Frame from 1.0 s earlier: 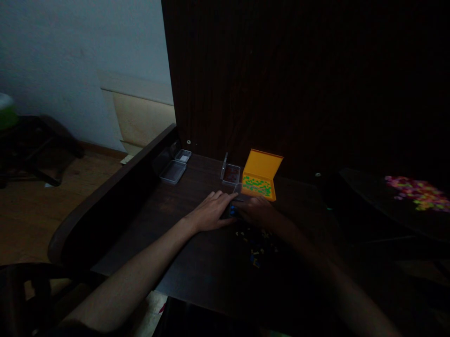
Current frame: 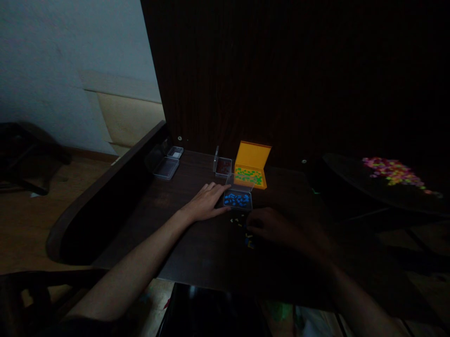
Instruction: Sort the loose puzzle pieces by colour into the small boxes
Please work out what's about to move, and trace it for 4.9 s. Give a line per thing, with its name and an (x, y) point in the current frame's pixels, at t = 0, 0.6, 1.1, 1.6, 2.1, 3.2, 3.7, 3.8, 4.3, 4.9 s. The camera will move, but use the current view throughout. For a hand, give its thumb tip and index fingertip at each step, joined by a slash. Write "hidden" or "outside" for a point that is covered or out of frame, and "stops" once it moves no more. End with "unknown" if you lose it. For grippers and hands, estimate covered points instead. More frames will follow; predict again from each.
right hand: (250, 228)/(248, 228) (260, 231)/(256, 231) (257, 231)/(252, 232) (252, 227)/(242, 223) (249, 229)/(241, 224) (250, 229)/(244, 226) (249, 228)/(241, 226) (250, 227)/(243, 227) (249, 225)/(246, 223) (246, 203)/(246, 203)

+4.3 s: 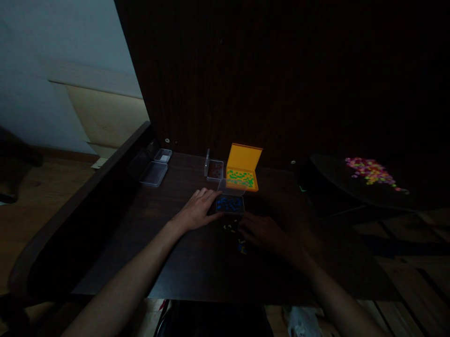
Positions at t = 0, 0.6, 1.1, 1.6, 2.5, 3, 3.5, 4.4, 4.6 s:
right hand: (242, 231)/(239, 228) (239, 207)/(238, 207) (239, 206)/(236, 204) (255, 214)/(251, 215) (256, 235)/(251, 232) (257, 238)/(248, 232) (260, 238)/(250, 231) (265, 234)/(258, 228) (265, 231)/(260, 224)

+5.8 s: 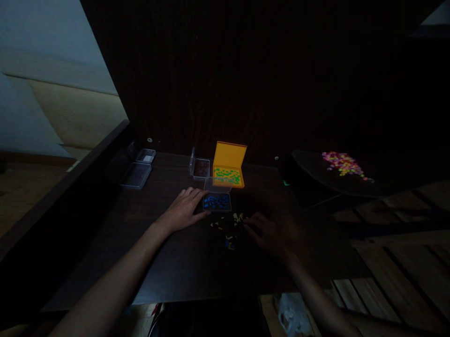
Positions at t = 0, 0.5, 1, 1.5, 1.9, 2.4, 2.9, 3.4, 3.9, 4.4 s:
right hand: (247, 226)/(242, 223) (249, 226)/(243, 224) (245, 230)/(241, 226) (245, 230)/(241, 229) (244, 230)/(241, 228) (243, 226)/(241, 225) (251, 225)/(248, 226) (249, 227)/(244, 229) (223, 206)/(219, 206) (218, 206)/(216, 208)

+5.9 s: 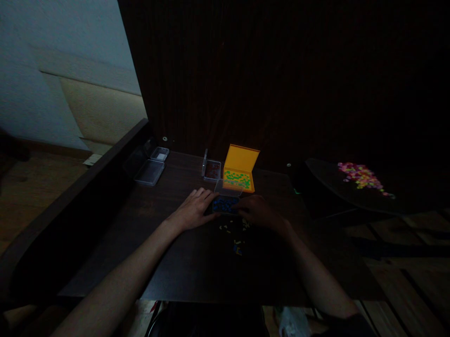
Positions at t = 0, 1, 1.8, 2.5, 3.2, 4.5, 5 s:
pinch of blue puzzle pieces: (238, 248) (238, 248) (237, 247) (230, 226) (221, 203) hidden hidden
right hand: (240, 211)/(231, 212) (232, 212)/(227, 212) (241, 257)/(237, 249) (232, 231)/(230, 227) (222, 212)/(220, 209) (243, 253)/(243, 254) (241, 228)/(240, 226)

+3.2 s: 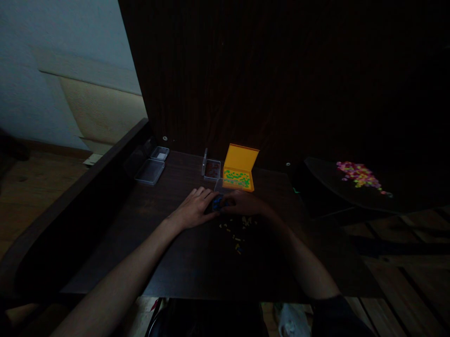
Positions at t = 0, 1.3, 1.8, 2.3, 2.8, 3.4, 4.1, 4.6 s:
clear plastic box of blue pieces: (224, 202) (224, 202) (224, 202) (224, 202) (224, 202) (224, 202) (224, 202) (220, 190)
left hand: (218, 213)/(220, 195) (219, 213)/(221, 196) (219, 213)/(221, 195) (219, 213)/(222, 195) (219, 214)/(220, 195) (219, 213)/(221, 195) (219, 214)/(219, 200) (214, 202)/(210, 191)
right hand: (222, 211)/(220, 208) (242, 251)/(243, 252) (241, 226)/(239, 225) (226, 210)/(224, 209) (226, 206)/(226, 207) (233, 204)/(225, 203) (259, 195)/(253, 196) (258, 198)/(252, 199)

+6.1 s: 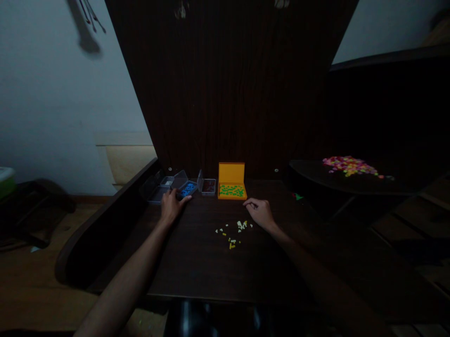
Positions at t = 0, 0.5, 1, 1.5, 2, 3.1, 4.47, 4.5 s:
clear plastic box of blue pieces: (187, 189) (195, 188) (197, 186) stops
left hand: (189, 196)/(181, 194) (195, 200)/(187, 191) (195, 200)/(190, 194) (208, 207)/(209, 199) (208, 206)/(207, 197) (181, 192)/(176, 188) (177, 187)/(171, 184) (177, 187)/(171, 184)
right hand: (248, 205)/(243, 207) (247, 206)/(243, 208) (247, 206)/(243, 208) (246, 205)/(242, 208) (247, 206)/(242, 208) (245, 211)/(241, 212) (246, 227)/(242, 221) (246, 227)/(241, 221)

